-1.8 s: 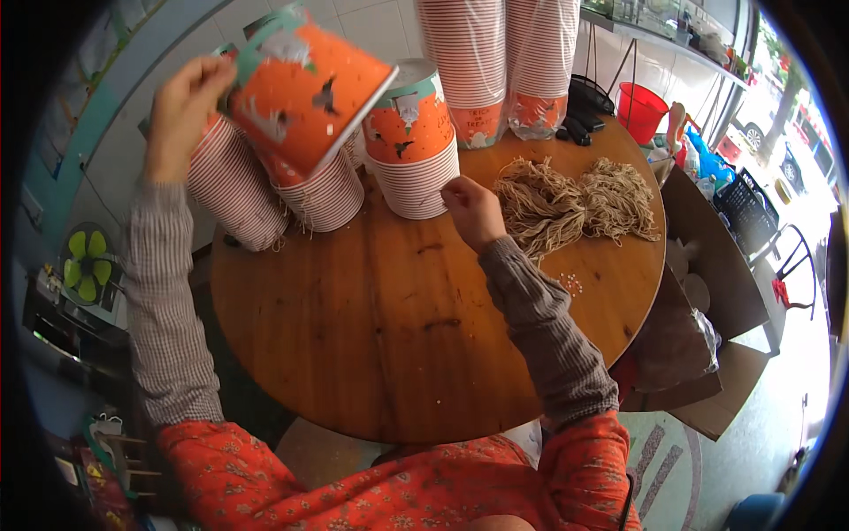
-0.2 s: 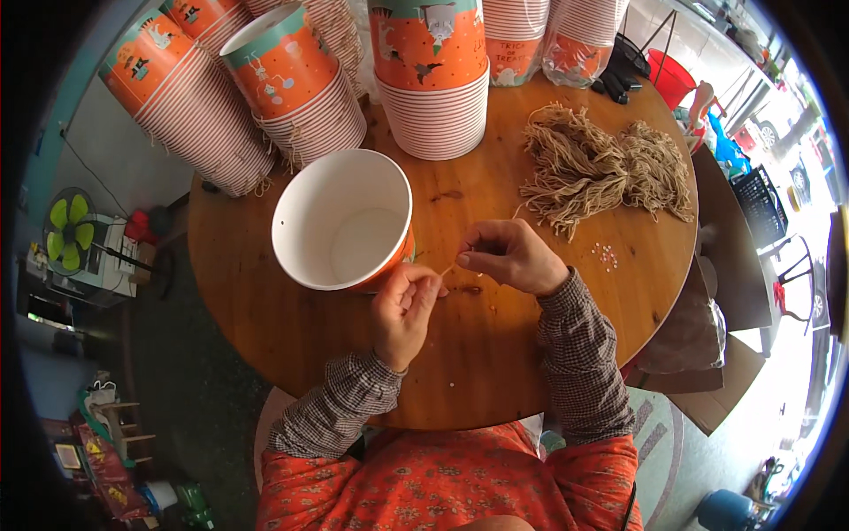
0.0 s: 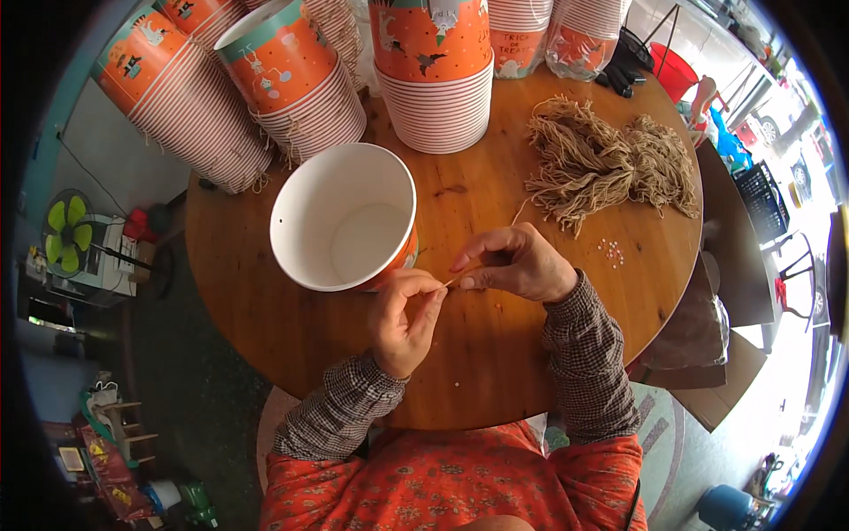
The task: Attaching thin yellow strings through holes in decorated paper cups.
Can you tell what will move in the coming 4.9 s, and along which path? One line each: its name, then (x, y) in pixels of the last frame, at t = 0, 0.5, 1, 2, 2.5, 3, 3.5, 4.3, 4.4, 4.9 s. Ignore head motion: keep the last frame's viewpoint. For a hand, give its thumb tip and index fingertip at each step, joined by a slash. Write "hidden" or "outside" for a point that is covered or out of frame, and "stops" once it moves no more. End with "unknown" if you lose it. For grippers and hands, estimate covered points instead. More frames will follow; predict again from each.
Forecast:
orange decorated paper cup: (346, 219) (346, 219) (385, 193) (387, 205) (376, 214) (342, 242) (339, 247) (351, 201) (350, 202) (349, 184)
thin yellow string: (458, 277) (444, 242) (446, 229) (511, 234) (508, 232) (494, 236) (492, 237) (494, 242) (501, 239) (461, 220)
left hand: (440, 291)/(434, 284) (414, 264)/(393, 245) (385, 249)/(372, 234) (417, 264)/(391, 227) (393, 274)/(398, 262) (400, 271)/(398, 259) (400, 271)/(396, 262) (371, 242)/(369, 229) (416, 233)/(415, 222) (430, 192)/(434, 189)
right hand: (464, 280)/(459, 266) (459, 243)/(455, 244) (457, 238)/(459, 230) (434, 271)/(438, 262) (425, 275)/(434, 265) (422, 273)/(427, 262) (419, 275)/(424, 264) (418, 288)/(415, 269) (427, 277)/(423, 258) (484, 232)/(486, 220)

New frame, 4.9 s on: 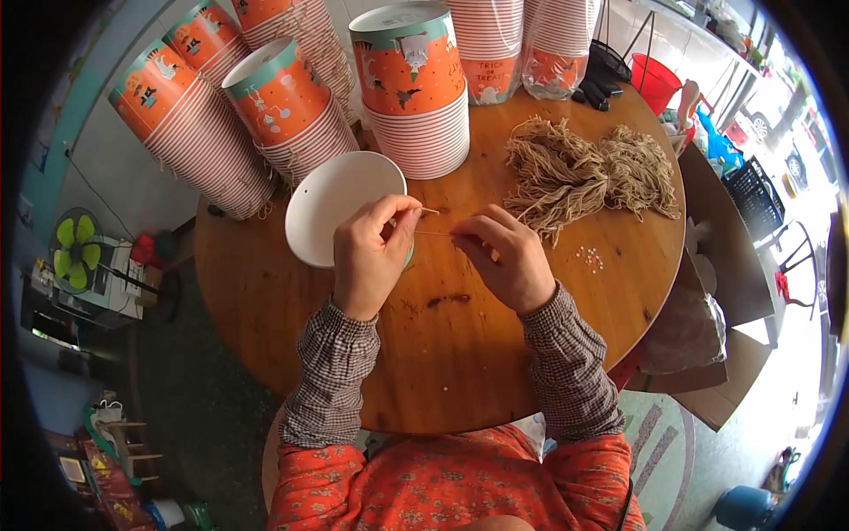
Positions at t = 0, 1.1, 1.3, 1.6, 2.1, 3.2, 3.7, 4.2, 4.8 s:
orange decorated paper cup: (342, 206) (389, 203) (393, 204) (389, 201) (391, 209) (418, 210) (413, 206) (416, 209) (402, 216)
thin yellow string: (439, 234) (444, 241) (452, 237) (447, 233) (453, 247) (458, 297) (436, 302) stops
left hand: (412, 210)/(414, 208) (431, 247)/(437, 244) (430, 247)/(433, 244) (422, 234)/(422, 242) (428, 249)/(426, 253) (431, 256)/(436, 257) (423, 242)/(424, 241) (428, 245)/(430, 237) (418, 256)/(425, 262)
right hand: (460, 244)/(461, 232) (451, 245)/(452, 235) (465, 236)/(468, 230) (468, 243)/(470, 234) (467, 252)/(470, 244) (442, 260)/(444, 242) (447, 258)/(450, 251) (448, 259)/(457, 252) (440, 263)/(445, 252)

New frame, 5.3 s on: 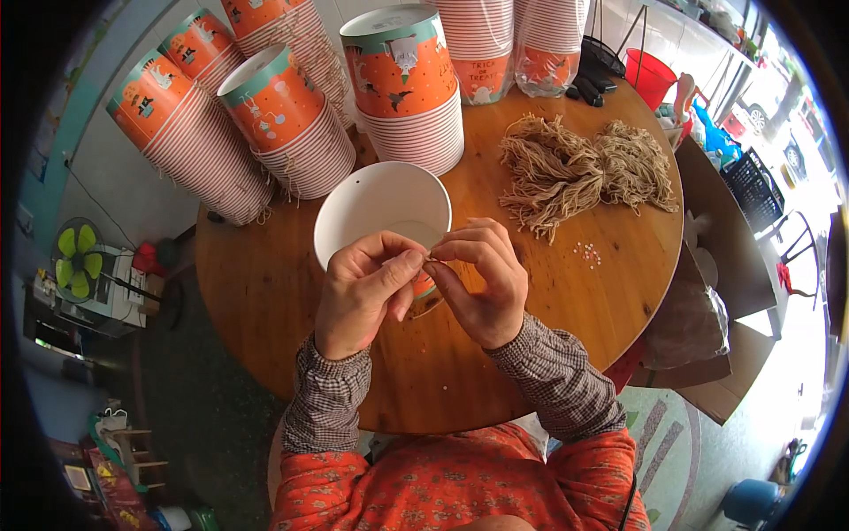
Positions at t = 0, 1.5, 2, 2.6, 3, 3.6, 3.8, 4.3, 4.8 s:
thin yellow string: (427, 308) (443, 289) (447, 294) (445, 296) (443, 296) (455, 280) (461, 280) (457, 288) (460, 269)
left hand: (411, 248)/(421, 254) (431, 254)/(432, 244) (431, 256)/(435, 244) (431, 255)/(438, 238) (432, 258)/(437, 247) (433, 260)/(434, 254) (437, 262)/(436, 258) (436, 259)/(434, 248) (438, 264)/(436, 259)
right hand: (434, 265)/(444, 250) (455, 259)/(456, 243) (453, 256)/(453, 245) (452, 256)/(452, 243) (454, 254)/(457, 241) (469, 237)/(475, 226) (470, 229)/(478, 220) (464, 236)/(465, 241) (475, 235)/(473, 220)

